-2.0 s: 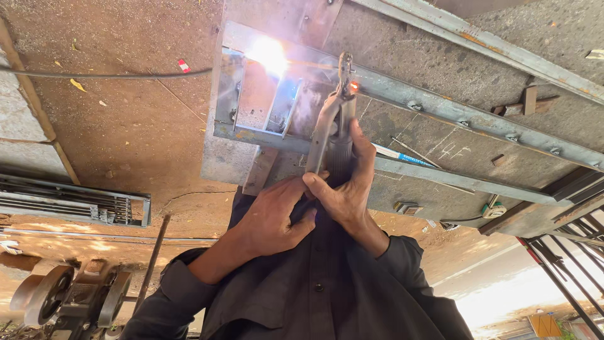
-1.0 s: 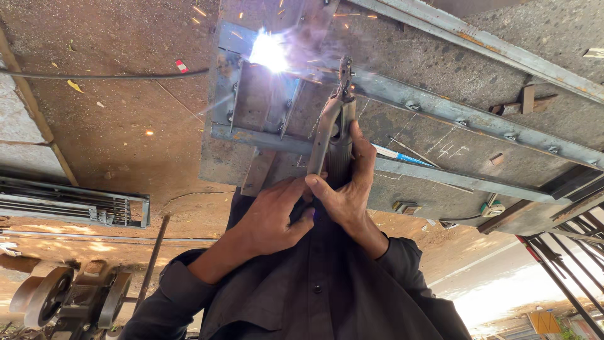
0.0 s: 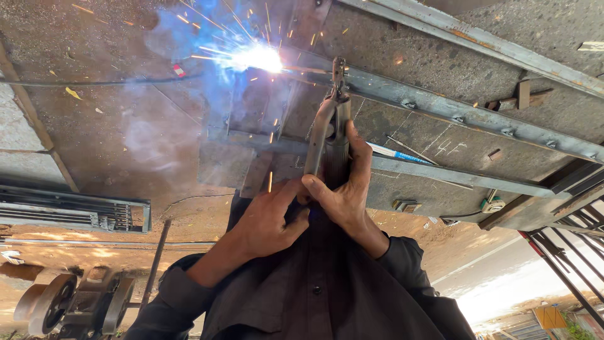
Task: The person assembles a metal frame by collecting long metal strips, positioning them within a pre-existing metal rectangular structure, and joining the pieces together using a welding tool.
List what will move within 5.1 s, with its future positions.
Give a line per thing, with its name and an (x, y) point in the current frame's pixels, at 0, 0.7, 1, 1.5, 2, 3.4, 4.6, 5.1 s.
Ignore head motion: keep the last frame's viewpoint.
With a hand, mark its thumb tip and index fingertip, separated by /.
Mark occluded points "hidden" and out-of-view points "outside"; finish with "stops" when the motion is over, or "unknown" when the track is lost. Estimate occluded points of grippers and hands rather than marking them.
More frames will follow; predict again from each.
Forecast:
welding electrode holder: (334, 132) (330, 135) (344, 148) (512, 259) (570, 267) (543, 210) (539, 213) (539, 213)
long blue-grey metal strip: (491, 54) (491, 54) (491, 54) (491, 54) (527, 59) (514, 145) (456, 179) (431, 172)
left hand: (306, 215)/(311, 185) (306, 224)/(315, 201) (312, 228)/(320, 198) (451, 157)/(461, 132) (477, 37)/(478, 18) (401, 170)/(394, 159) (371, 173)/(377, 165) (382, 167)/(383, 162)
right hand: (305, 180)/(354, 126) (306, 177)/(355, 122) (327, 190)/(373, 130) (489, 270)/(490, 262) (547, 270)/(573, 276) (527, 219)/(549, 223) (495, 196)/(503, 190) (494, 187)/(498, 180)

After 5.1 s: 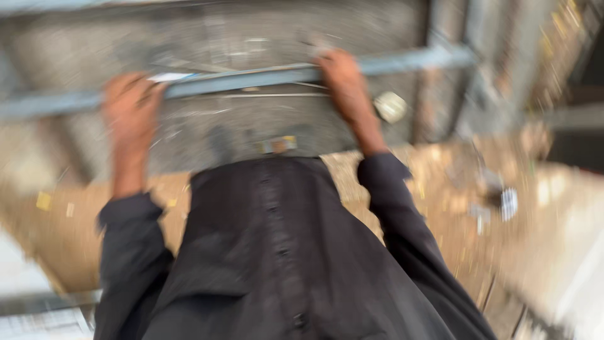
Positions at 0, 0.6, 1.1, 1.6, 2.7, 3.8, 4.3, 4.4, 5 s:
long blue-grey metal strip: (231, 81) (225, 88) (223, 86) (235, 76) (271, 76) (298, 69) (333, 53) (340, 47) (369, 21)
left hand: (161, 92)/(157, 86) (171, 85)/(172, 79) (166, 85)/(172, 76) (160, 86)/(157, 82) (178, 84)/(177, 77) (350, 64)/(360, 51) (391, 57)/(403, 43) (392, 58)/(407, 39) (401, 46)/(418, 17)
right hand: (327, 72)/(319, 59) (321, 70)/(313, 63) (324, 68)/(316, 63) (330, 70)/(321, 56) (327, 72)/(325, 59) (404, 61)/(403, 48) (427, 59)/(436, 42) (432, 69)/(447, 57) (470, 96)/(482, 92)

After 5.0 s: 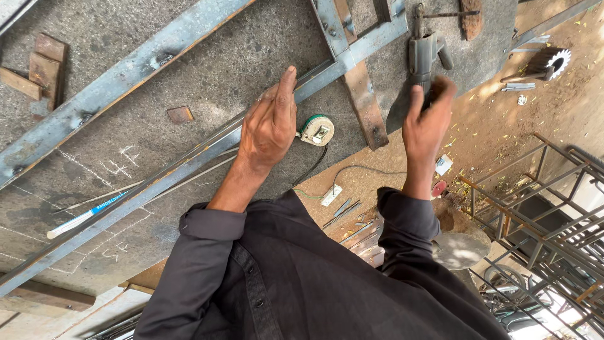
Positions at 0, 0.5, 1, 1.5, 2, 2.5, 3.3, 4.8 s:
welding electrode holder: (422, 66) (406, 96) (388, 129) (369, 165) (354, 157) (355, 153) (354, 154) (350, 148)
long blue-grey metal strip: (203, 154) (172, 170) (185, 155) (192, 174) (189, 184) (199, 181) (201, 181) (199, 191)
left hand: (290, 95)/(286, 70) (308, 97)/(303, 75) (318, 86)/(316, 67) (294, 109)/(297, 93) (294, 111)/(292, 96) (294, 113)/(294, 99) (294, 112)/(295, 99) (297, 111)/(299, 102)
right hand: (423, 91)/(441, 81) (400, 113)/(426, 104) unknown

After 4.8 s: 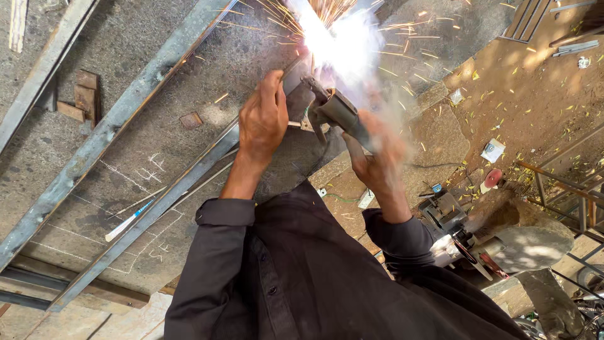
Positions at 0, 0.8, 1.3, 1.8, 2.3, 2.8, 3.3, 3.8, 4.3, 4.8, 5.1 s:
welding electrode holder: (343, 114) (371, 137) (378, 162) (285, 233) (203, 315) outside outside (51, 330) (49, 331) stops
long blue-grey metal strip: (203, 168) (196, 170) (172, 192) (126, 253) (82, 287) (103, 266) (137, 239) (135, 235) stops
left hand: (281, 84)/(277, 73) (273, 89)/(271, 67) (210, 143)/(204, 128) (52, 319)/(26, 321) (34, 316)/(12, 309) (109, 268)/(84, 260) (130, 234)/(111, 226) (132, 234)/(116, 227) (133, 233)/(118, 227) (136, 233)/(122, 229) (137, 233)/(124, 230)
right hand: (345, 137)/(360, 119) (367, 153)/(390, 138) (355, 170)/(374, 161) (287, 241)/(292, 235) (209, 311)/(211, 327) outside (60, 337)/outside (66, 323)/(37, 334) (63, 324)/(34, 334) (62, 322)/(33, 333) (61, 321)/(28, 338)

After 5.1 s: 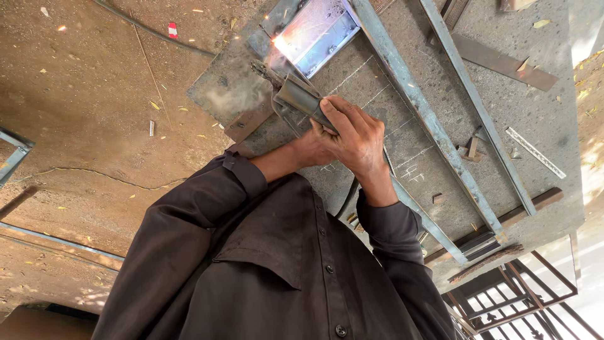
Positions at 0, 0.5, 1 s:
welding electrode holder: (301, 96) (298, 96) (427, 196)
long blue-grey metal strip: (397, 189) (396, 189) (368, 173)
left hand: (346, 144)/(353, 135) (344, 147)/(349, 139) (347, 155)/(358, 148)
right hand: (317, 117)/(325, 98) (315, 115)/(322, 98) (414, 211)/(444, 219)

